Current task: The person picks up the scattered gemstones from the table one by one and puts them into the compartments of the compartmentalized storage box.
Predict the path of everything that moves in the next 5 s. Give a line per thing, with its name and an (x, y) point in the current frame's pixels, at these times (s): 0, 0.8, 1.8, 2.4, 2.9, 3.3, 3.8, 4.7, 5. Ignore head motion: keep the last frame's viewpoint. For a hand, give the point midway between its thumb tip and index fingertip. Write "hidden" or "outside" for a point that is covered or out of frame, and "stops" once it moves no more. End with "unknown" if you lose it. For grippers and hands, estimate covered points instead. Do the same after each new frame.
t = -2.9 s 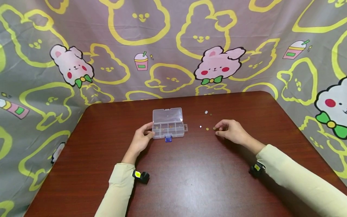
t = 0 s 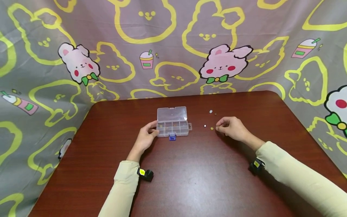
olive-gold gemstone: (217, 128) (206, 128) (189, 125) (184, 121) (182, 121) (182, 122) stops
right hand: (217, 128) (207, 128) (189, 125) (183, 122) (181, 122) (182, 122) (187, 121) (206, 124) (210, 126)

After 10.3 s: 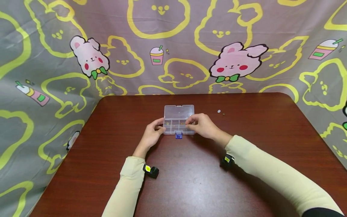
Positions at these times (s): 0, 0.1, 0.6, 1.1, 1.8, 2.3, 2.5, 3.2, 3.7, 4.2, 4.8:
yellow gemstone: (187, 125) (184, 125) (176, 126) (168, 126) (166, 126) (167, 130) stops
right hand: (186, 126) (184, 126) (175, 126) (168, 126) (166, 126) (166, 126) (169, 126) (185, 123) (198, 123) (208, 121) (212, 125)

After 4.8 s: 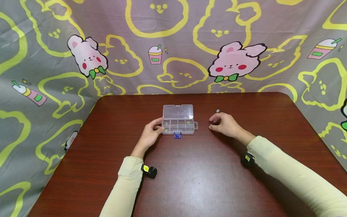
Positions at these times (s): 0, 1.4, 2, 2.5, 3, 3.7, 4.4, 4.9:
shiny silver-blue gemstone: (211, 125) (211, 125) (211, 126) (211, 126) (209, 126) (204, 125) (195, 124) (184, 124)
right hand: (211, 125) (211, 127) (211, 127) (212, 127) (210, 127) (203, 126) (194, 125) (183, 125)

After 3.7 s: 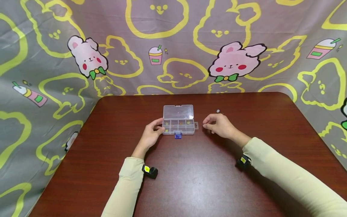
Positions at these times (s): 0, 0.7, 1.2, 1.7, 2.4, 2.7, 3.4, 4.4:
shiny silver-blue gemstone: (204, 125) (195, 124) (185, 125) (175, 125) (172, 125) (172, 125) (173, 129) (173, 129)
right hand: (204, 126) (194, 125) (184, 125) (175, 127) (172, 126) (172, 126) (190, 122) (220, 115)

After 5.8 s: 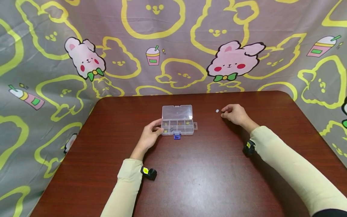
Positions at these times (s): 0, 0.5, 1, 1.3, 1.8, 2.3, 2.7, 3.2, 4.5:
tiny amber gemstone: (222, 113) (222, 113) (222, 113) (222, 113) (222, 113) (222, 114) (225, 114) (225, 115) (204, 125)
right hand: (222, 114) (222, 114) (222, 114) (222, 114) (222, 114) (223, 115) (225, 115) (226, 116) (204, 124)

